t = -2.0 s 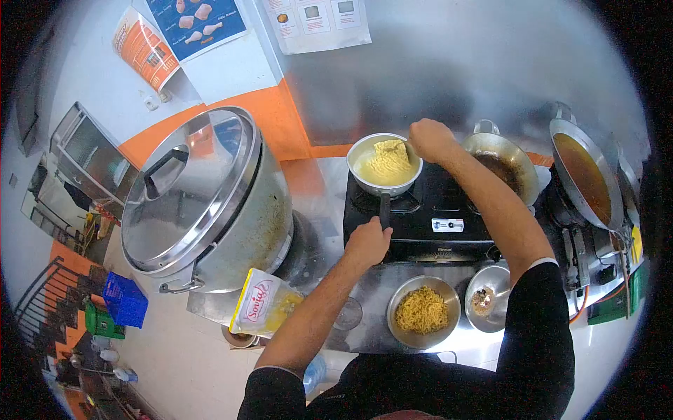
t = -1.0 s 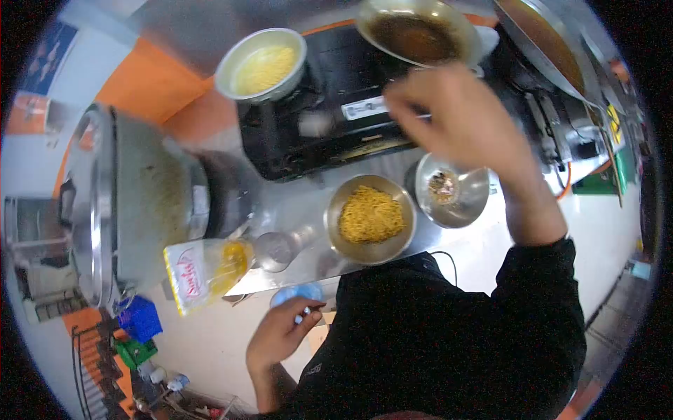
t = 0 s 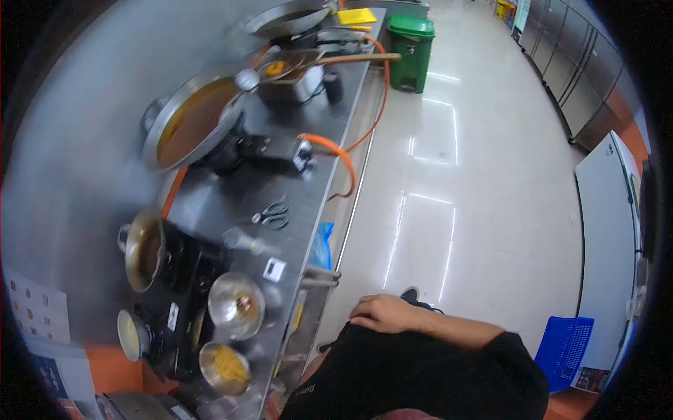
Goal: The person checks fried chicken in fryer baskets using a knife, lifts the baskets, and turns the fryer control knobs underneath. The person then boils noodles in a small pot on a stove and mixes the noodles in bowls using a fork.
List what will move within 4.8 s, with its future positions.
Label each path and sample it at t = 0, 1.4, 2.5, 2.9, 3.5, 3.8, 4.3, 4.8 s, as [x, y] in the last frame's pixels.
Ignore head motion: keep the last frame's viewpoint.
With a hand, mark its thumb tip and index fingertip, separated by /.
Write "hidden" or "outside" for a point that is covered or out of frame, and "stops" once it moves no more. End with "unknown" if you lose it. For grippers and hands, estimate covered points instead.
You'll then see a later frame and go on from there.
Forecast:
left hand: [339, 356]/[342, 347] [449, 51]/[450, 55] outside outside outside outside outside outside
right hand: [357, 322]/[356, 313] [514, 80]/[514, 77] outside outside outside outside outside outside

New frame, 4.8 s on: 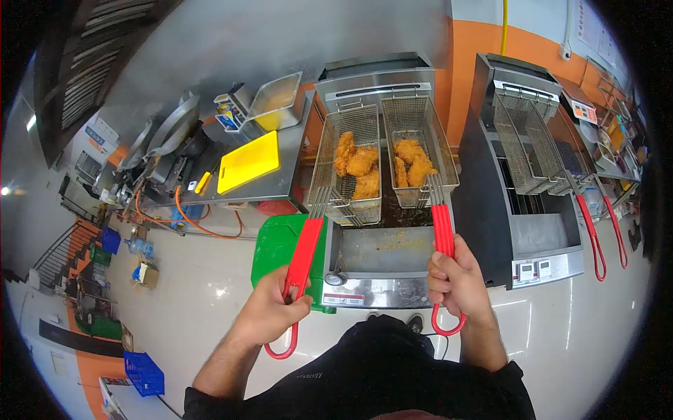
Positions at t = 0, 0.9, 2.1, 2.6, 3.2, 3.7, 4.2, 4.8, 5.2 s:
yellow-handled knife: [207, 173] [207, 173] [207, 173] [207, 173] [207, 173] [207, 173] [207, 173] [212, 174] [212, 158]
left hand: [311, 301]/[308, 289] [329, 268]/[323, 259] [330, 419]/[328, 416] outside outside [317, 371]/[320, 372] [205, 221]/[200, 218] [208, 188]/[202, 187] [208, 181]/[211, 186]
right hand: [438, 253]/[439, 244] [424, 260]/[431, 251] [423, 317]/[433, 305] [423, 313]/[439, 307] [494, 363]/[494, 360] [554, 334]/[548, 322] [298, 397]/[301, 350] [189, 329]/[222, 290] [274, 243]/[304, 245]

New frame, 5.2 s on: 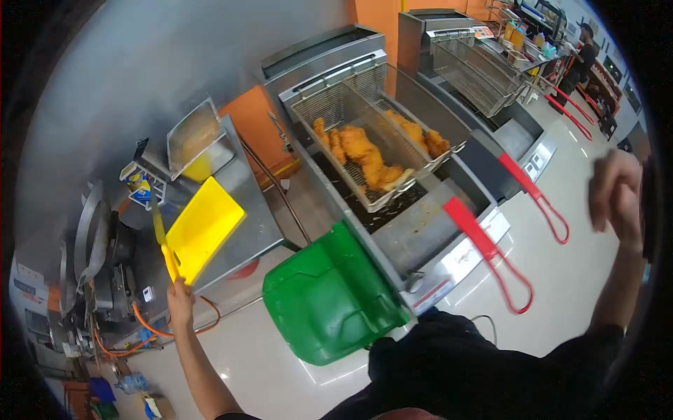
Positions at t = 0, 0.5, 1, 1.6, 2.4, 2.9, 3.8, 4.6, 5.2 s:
yellow-handled knife: [164, 244] [430, 26] [475, 71] [441, 87] [436, 74] [448, 78] [437, 119] [409, 87] [429, 87]
large fried chicken piece: hidden hidden [388, 163] [388, 163] [388, 163] [388, 163] [396, 158] [398, 148] [424, 142]
left hand: [179, 278]/[185, 283] [492, 87]/[495, 110] [509, 247]/[491, 244] [508, 253]/[498, 252] stops
right hand: [621, 193]/[602, 192] [468, 56]/[455, 86] [514, 66]/[493, 53] [477, 60]/[469, 58] [478, 60]/[468, 55] [486, 50]/[476, 43] [473, 85]/[457, 83] [454, 70]/[437, 62] [463, 60]/[453, 56]

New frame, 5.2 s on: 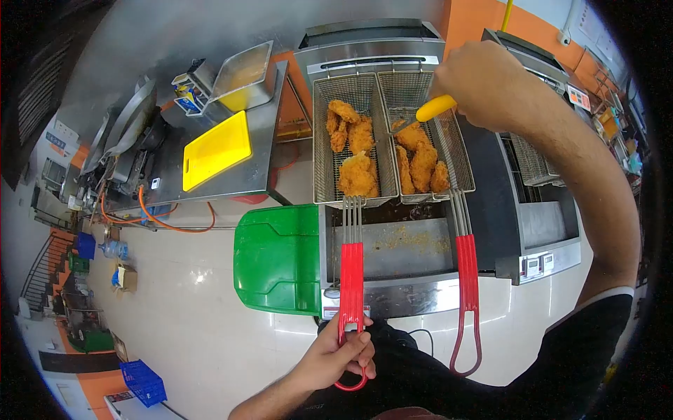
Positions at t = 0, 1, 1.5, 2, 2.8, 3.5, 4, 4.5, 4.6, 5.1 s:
wire fryer basket with red handle: [352, 141] [343, 144] [345, 143] [350, 138] [333, 142] [335, 144] [335, 147] [335, 153] [335, 155] [340, 160]
yellow-handled knife: [420, 117] [400, 135] [400, 146] [412, 138] [408, 88] [413, 83] [407, 96] [397, 114] [408, 119] [482, 134]
golden fried chicken piece: hidden hidden hidden hidden [346, 130] [348, 125] [346, 125] [345, 124] [345, 123] [355, 103]
right hand: [468, 101]/[457, 91] [443, 113]/[441, 111] [439, 115]/[432, 112] [450, 112]/[445, 108] [454, 85]/[436, 71] [462, 89]/[446, 69] [458, 94]/[444, 82] [441, 123]/[435, 106] [450, 131]/[446, 116] [526, 168]/[513, 143]

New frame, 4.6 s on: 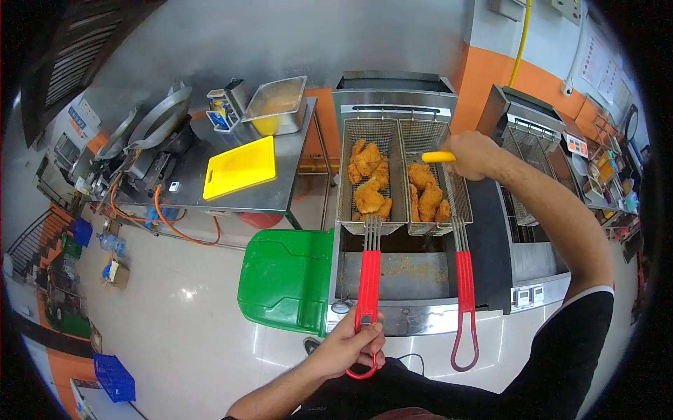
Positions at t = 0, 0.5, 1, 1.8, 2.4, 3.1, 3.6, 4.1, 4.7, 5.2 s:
wire fryer basket with red handle: [371, 175] [375, 180] [372, 182] [355, 179] [353, 179] [354, 180] [357, 181] [356, 183] [345, 182] [344, 179]
yellow-handled knife: [424, 157] [479, 170] [498, 166] [413, 151] [413, 158] [434, 168] [525, 187] [504, 171] [376, 140] [359, 137]
golden fried chicken piece: [368, 160] [380, 143] [423, 167] [423, 167] [423, 167] [423, 167] hidden hidden hidden hidden
golden fried chicken piece: hidden hidden [358, 177] [358, 177] [351, 170] [354, 165] [415, 149] [420, 189] stops
right hand: [455, 169]/[453, 157] [511, 195]/[502, 177] [534, 163]/[524, 154] [453, 151]/[437, 141] [452, 166]/[435, 151] [469, 182]/[456, 162] [547, 216]/[544, 188] [544, 172]/[531, 163] [402, 123]/[401, 120] [370, 120]/[371, 119]

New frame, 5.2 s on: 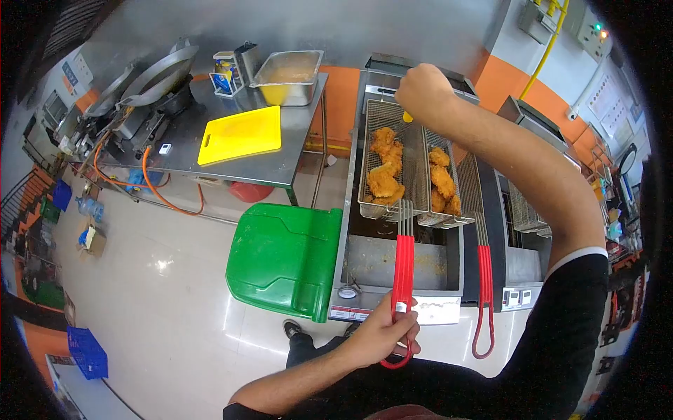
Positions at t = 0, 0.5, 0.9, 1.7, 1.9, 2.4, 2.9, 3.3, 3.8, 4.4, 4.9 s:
wire fryer basket with red handle: [393, 159] [393, 160] [395, 166] [414, 170] [411, 168] [403, 166] [414, 167] [413, 168] [401, 165] stops
yellow-handled knife: [407, 119] [417, 130] [465, 135] [526, 125] [469, 130] [437, 142] [526, 145] [455, 154] [426, 149] [414, 144] [455, 149]
golden fried chicken piece: [384, 141] [383, 141] [385, 131] [459, 173] stops
golden fried chicken piece: [392, 161] [392, 161] [392, 161] [392, 161] [392, 161] [396, 152] [396, 152] [396, 152] [388, 151] stops
right hand: [422, 105]/[422, 104] [437, 120]/[438, 118] [503, 147]/[490, 131] [559, 132]/[548, 121] [504, 127]/[501, 123] [469, 145]/[465, 138] [546, 175]/[544, 150] [479, 170]/[477, 153] [451, 158]/[452, 142] [440, 143]/[439, 137] [478, 167]/[473, 150]

